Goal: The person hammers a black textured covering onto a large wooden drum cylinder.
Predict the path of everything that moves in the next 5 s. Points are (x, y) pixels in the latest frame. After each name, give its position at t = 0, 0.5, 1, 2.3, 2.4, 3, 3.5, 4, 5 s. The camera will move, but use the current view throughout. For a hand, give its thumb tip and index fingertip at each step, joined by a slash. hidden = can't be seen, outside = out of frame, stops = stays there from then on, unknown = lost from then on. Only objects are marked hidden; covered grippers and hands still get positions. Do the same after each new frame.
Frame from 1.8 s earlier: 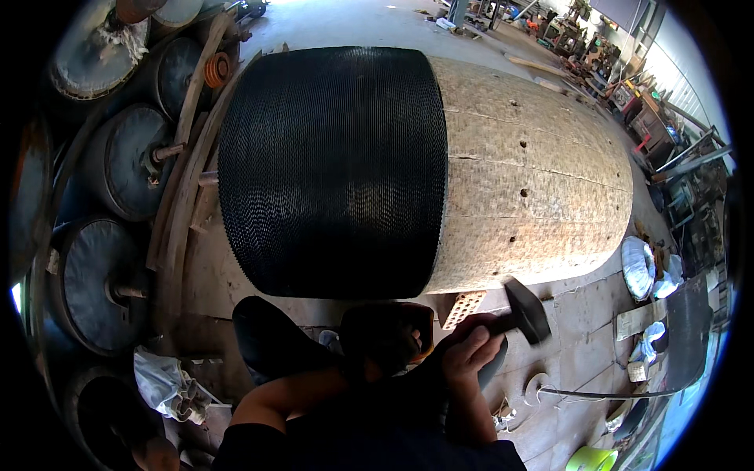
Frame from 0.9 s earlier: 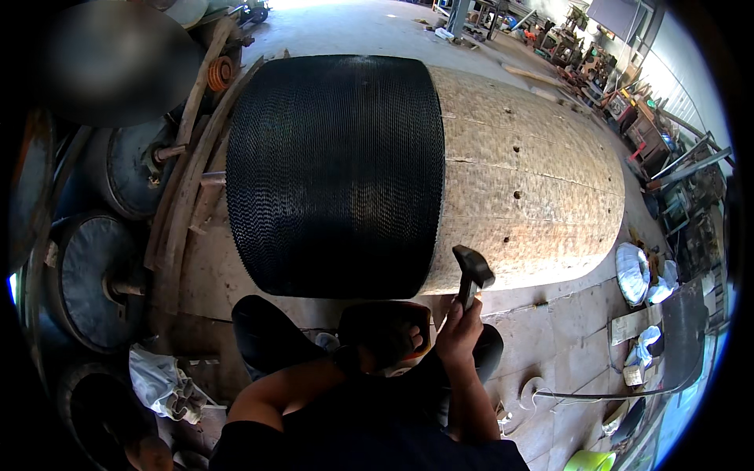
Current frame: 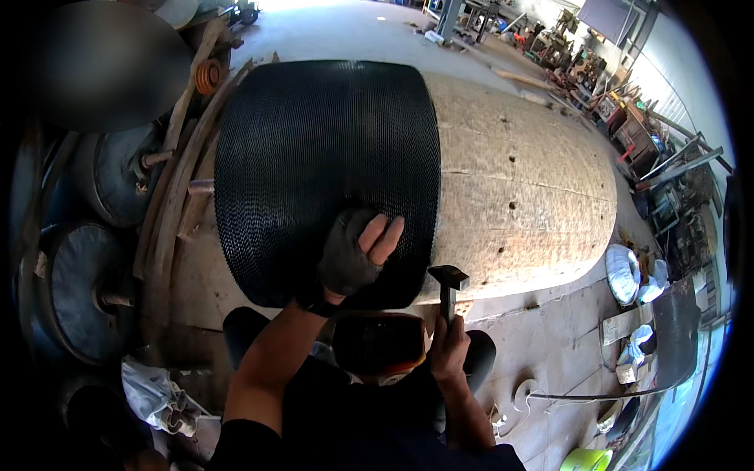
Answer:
hammer: (448, 292) (472, 309) (443, 292) (440, 308) (437, 312) (441, 307) (465, 330) (484, 353) (446, 319)
large wooden drum with black covering: (417, 185) (417, 185) (415, 201) (412, 219) stops
left hand: (384, 233)/(399, 219) (384, 231)/(398, 223) (371, 219)/(387, 210) (418, 293)/(431, 261) (422, 290)/(430, 259) (425, 292)/(428, 261) (399, 369)/(405, 354) (403, 367)/(403, 360) (409, 360)/(412, 342)
right hand: (443, 316)/(444, 321) (450, 315)/(451, 315) (437, 316)/(445, 317) (431, 337)/(438, 332) (430, 338)/(438, 332) (436, 338)/(442, 336) (447, 346)/(449, 348) (442, 337)/(444, 341) (439, 343)/(441, 343)

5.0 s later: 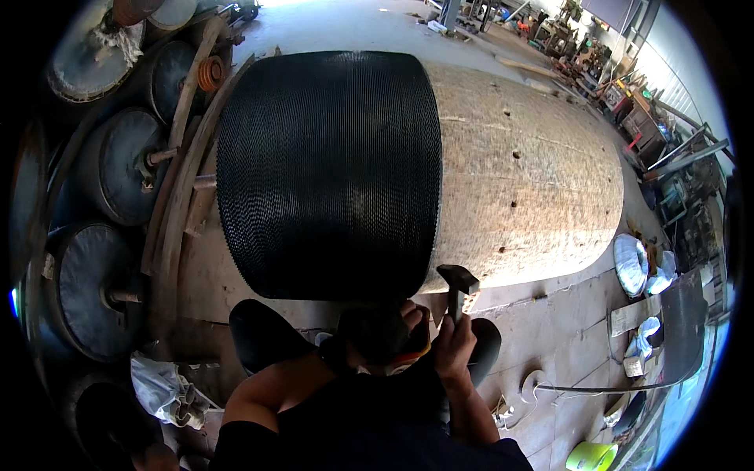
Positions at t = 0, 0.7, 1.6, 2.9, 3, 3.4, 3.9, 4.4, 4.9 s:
hammer: (457, 292) (460, 287) (441, 301) (479, 323) (446, 297) (448, 301) (476, 324) (469, 317) (449, 306)
large wooden drum with black covering: (418, 178) (418, 178) (418, 178) (418, 178) (418, 178) (418, 178) (418, 178) (418, 178) (422, 218)
left hand: (417, 335)/(421, 316) (398, 229)/(412, 219) (421, 287)/(436, 263) (407, 364)/(411, 351) (409, 364)/(411, 349) (413, 340)/(415, 325) (396, 256)/(409, 249) (395, 253)/(407, 247) (389, 238)/(404, 231)
right hand: (450, 318)/(452, 318) (450, 314)/(451, 314) (433, 328)/(439, 329) (451, 331)/(449, 333) (444, 328)/(445, 332) (444, 329)/(444, 329) (456, 343)/(453, 344) (444, 330)/(448, 324) (435, 329)/(444, 329)

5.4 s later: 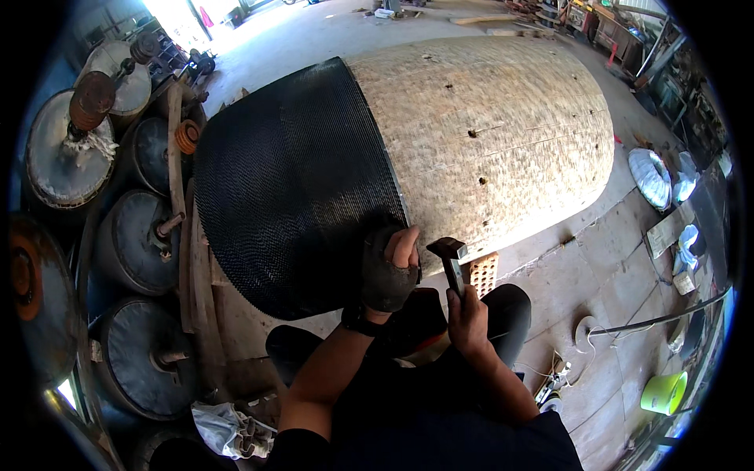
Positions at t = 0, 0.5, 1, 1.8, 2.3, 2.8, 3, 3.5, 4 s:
hammer: (451, 263) (447, 256) (446, 254) (475, 263) (499, 277) (453, 257) (509, 286) (454, 255) (456, 273)
left hand: (409, 247)/(417, 228) (413, 246)/(412, 213) (422, 239)/(410, 204) (432, 332)/(434, 321) (432, 334)/(429, 320) (420, 304)/(416, 291) (381, 250)/(385, 238) (362, 215)/(366, 199) (345, 207)/(353, 186)
right hand: (449, 294)/(457, 295) (447, 289)/(454, 286) (451, 287)/(459, 281) (464, 293)/(462, 292) (463, 289)/(462, 289) (456, 288)/(460, 290) (465, 291)/(468, 290) (453, 284)/(460, 288) (454, 301)/(462, 303)

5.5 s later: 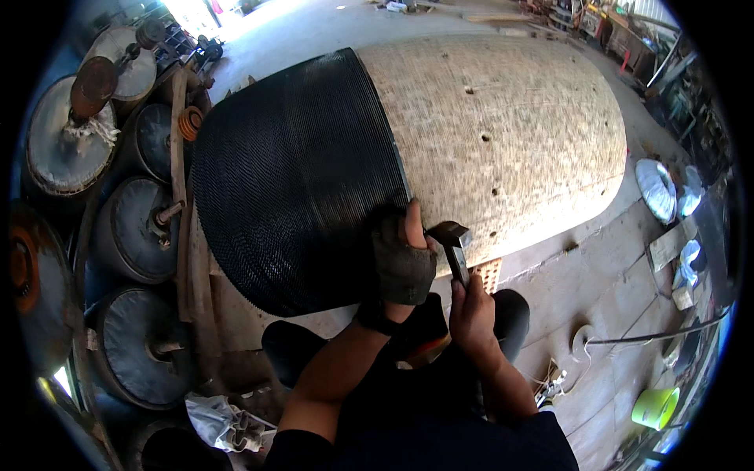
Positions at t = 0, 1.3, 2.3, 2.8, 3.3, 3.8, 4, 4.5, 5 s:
hammer: (454, 250) (489, 263) (472, 272) (463, 264) (466, 254) (474, 307) (464, 315) (468, 301) (463, 293)
large wooden drum with black covering: (388, 170) (388, 170) (388, 170) (397, 161) (403, 182) (399, 194) (399, 201) stops
left hand: (425, 237)/(417, 201) (431, 333)/(426, 326) (374, 241)/(378, 226) (349, 213)/(357, 193) (355, 204)/(362, 191) (354, 200)/(362, 185) (354, 199)/(363, 182) (349, 198)/(353, 182) (427, 283)/(433, 271)
right hand: (453, 289)/(462, 283) (470, 289)/(469, 292) (462, 300)/(467, 298) (455, 293)/(467, 291) (461, 293)/(471, 297) (463, 344)/(476, 332) (449, 352)/(461, 344) (462, 334)/(463, 329) (459, 323)/(461, 318)

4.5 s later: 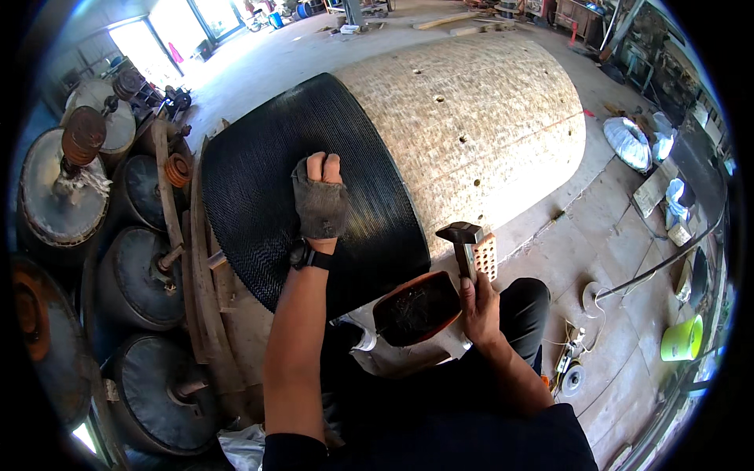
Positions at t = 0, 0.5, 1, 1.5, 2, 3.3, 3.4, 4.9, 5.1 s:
hammer: (463, 248) (457, 247) (455, 244) (454, 240) (455, 235) (482, 239) (455, 237) (457, 238) (501, 256)
left hand: (333, 172)/(335, 156) (420, 237)/(422, 220) (417, 237)/(419, 206) (427, 228)/(414, 193) (428, 231)/(412, 196) (435, 306)/(429, 300) (432, 300)/(427, 293) (369, 202)/(372, 188) (365, 196)/(368, 181)
right hand: (466, 281)/(466, 278) (461, 275)/(462, 272) (461, 274)/(462, 267) (461, 270)/(464, 263) stops

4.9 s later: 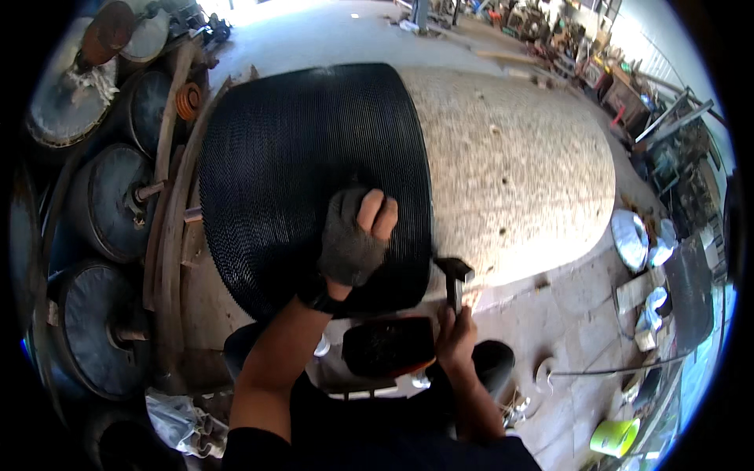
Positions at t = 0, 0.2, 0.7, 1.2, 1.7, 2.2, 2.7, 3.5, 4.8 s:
hammer: (454, 283) (492, 317) (454, 287) (450, 302) (449, 305) (452, 303) (470, 306) (470, 315) (480, 323)
large wooden drum with black covering: (409, 186) (409, 186) (415, 199) (414, 220) stops
left hand: (385, 218)/(398, 207) (384, 210)/(396, 198) (379, 203)/(393, 190) (400, 233)/(411, 220) (423, 290)/(442, 271) (432, 289)/(441, 259) (438, 300)/(444, 269) (409, 365)/(406, 360) (398, 254)/(411, 243)
right hand: (448, 313)/(450, 314) (456, 323)/(457, 315) (450, 316)/(453, 314) (445, 331)/(449, 333) (444, 334)/(450, 331) (449, 335)/(454, 331) (458, 330)/(456, 329) (452, 334)/(454, 329) (453, 333)/(452, 330)

